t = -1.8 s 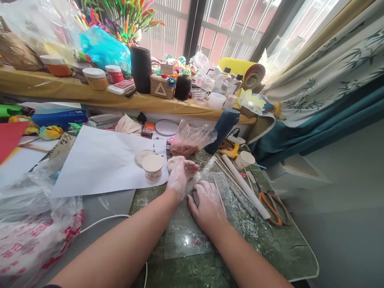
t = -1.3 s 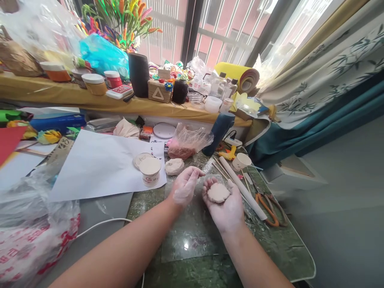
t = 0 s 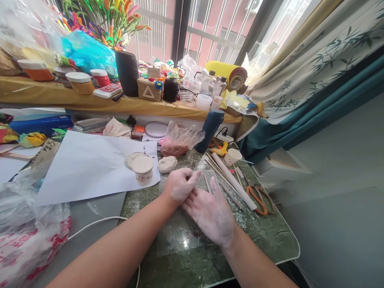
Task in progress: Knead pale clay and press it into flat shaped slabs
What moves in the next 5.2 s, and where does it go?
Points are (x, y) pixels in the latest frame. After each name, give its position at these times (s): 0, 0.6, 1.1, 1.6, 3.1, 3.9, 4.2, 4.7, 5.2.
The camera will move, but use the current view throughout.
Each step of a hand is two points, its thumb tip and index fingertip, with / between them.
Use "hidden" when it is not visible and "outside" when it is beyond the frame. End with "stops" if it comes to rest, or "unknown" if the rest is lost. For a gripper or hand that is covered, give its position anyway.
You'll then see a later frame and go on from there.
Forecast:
pale clay lump: (201, 183) (198, 178) (199, 196) hidden (195, 197) (198, 199) (201, 197) (212, 197) (208, 202)
left hand: (199, 172)/(191, 186) (202, 180)/(201, 176) (202, 211)/(209, 188) (200, 214)/(204, 196) (198, 211)/(208, 186) (198, 214)/(207, 190) (202, 213)/(209, 193) (212, 223)/(217, 189) (216, 216)/(213, 203)
right hand: (210, 177)/(181, 183) (206, 185)/(207, 178) (249, 159)/(243, 188) (206, 175)/(214, 196) (207, 204)/(200, 193) (213, 226)/(203, 207) (214, 220)/(213, 198) (214, 178)/(205, 183) (206, 179)/(203, 188)

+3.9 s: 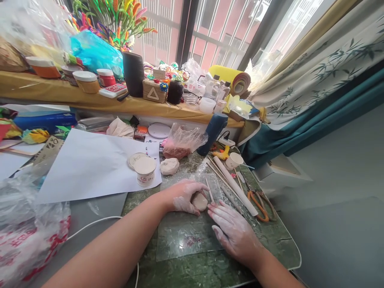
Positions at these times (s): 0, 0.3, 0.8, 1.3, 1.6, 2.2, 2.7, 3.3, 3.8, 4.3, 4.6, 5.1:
pale clay lump: (200, 202) (202, 199) (214, 200) (210, 205) (210, 201) (214, 207) (216, 205) (218, 204) (220, 202) (224, 181) (213, 185) (197, 191)
left hand: (199, 217)/(209, 193) (204, 216)/(211, 196) (214, 227)/(219, 192) (218, 219)/(215, 206) (215, 213)/(215, 201) (217, 211)/(220, 199) (192, 163)/(195, 170) (214, 197)/(209, 200) (193, 172)/(197, 170) (183, 161)/(189, 168) stops
right hand: (214, 229)/(204, 210) (215, 224)/(214, 201) (216, 180)/(207, 186) (208, 182)/(205, 191) (213, 180)/(204, 186) (217, 174)/(221, 199) (187, 199)/(193, 175) (214, 185)/(201, 184) (224, 180)/(221, 201) (223, 177)/(224, 163) (193, 194)/(186, 177) (225, 160)/(226, 181)

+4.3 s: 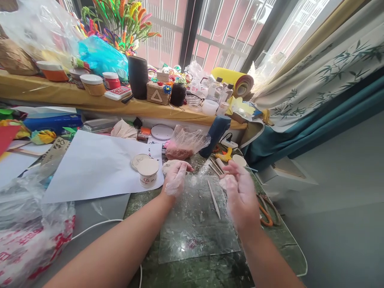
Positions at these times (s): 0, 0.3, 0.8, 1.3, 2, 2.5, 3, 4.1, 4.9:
pale clay lump: (228, 184) (217, 188) (201, 193) (197, 193) (193, 192) (196, 199) (197, 210) (231, 202) (189, 180)
left hand: (186, 163)/(192, 170) (187, 164)/(191, 170) (188, 164)/(193, 170) (185, 162)/(191, 166) (187, 162)/(191, 166) (189, 163)/(193, 168) (190, 163)/(193, 167) (195, 169)/(199, 174) (194, 167)/(193, 168)
right hand: (227, 180)/(227, 166) (196, 196)/(188, 179) (228, 163)/(230, 184) (199, 161)/(207, 178) (190, 197)/(194, 179) (194, 204)/(190, 195) (192, 217)/(192, 199) (243, 192)/(230, 193) (233, 163)/(231, 160)

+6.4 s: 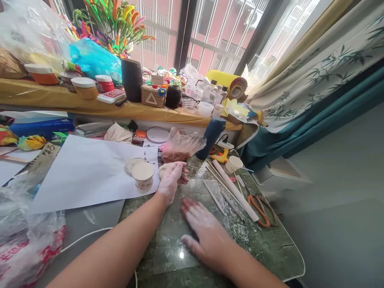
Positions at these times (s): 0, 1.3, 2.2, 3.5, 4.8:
left hand: (183, 164)/(185, 164) (185, 164)/(187, 166) (187, 166)/(188, 167) (190, 168)/(191, 168) (187, 166)/(189, 167)
right hand: (181, 235)/(182, 202) (223, 167)/(228, 170) (187, 235)/(187, 202) (178, 218)/(184, 189) (194, 231)/(194, 202)

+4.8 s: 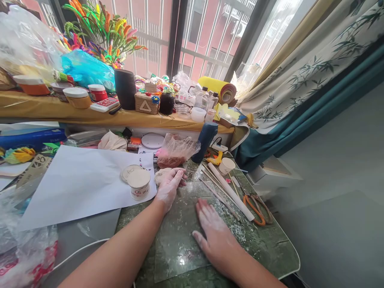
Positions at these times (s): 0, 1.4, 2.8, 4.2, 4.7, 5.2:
pale clay lump: hidden (201, 197) (184, 223) (197, 220) (197, 223) hidden
left hand: (183, 171)/(185, 172) (192, 179)/(192, 182) (183, 171)/(186, 179) (187, 172)/(189, 179) stops
right hand: (192, 236)/(192, 207) (201, 204)/(196, 199) (177, 201)/(190, 216) (195, 202)/(208, 212) (193, 196)/(203, 208) (176, 210)/(188, 224)

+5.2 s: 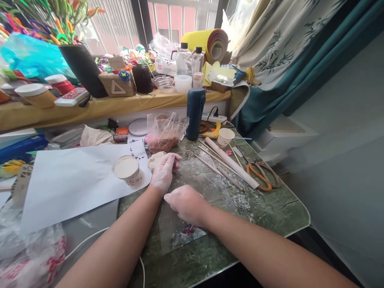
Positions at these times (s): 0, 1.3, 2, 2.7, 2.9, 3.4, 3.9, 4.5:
pale clay lump: hidden (192, 205) (191, 206) (193, 187) (194, 180) (198, 183) (200, 192) (190, 208)
left hand: (174, 154)/(180, 161) (174, 156)/(180, 163) (179, 158)/(181, 165) (181, 160)/(182, 165) (182, 160)/(182, 165) (183, 161)/(183, 166) stops
right hand: (166, 196)/(181, 208) (193, 219)/(191, 194) (185, 225)/(181, 188) (188, 189)/(191, 175) (188, 181)/(191, 171) (193, 195)/(190, 177) (196, 204)/(191, 184) (183, 223)/(184, 197)

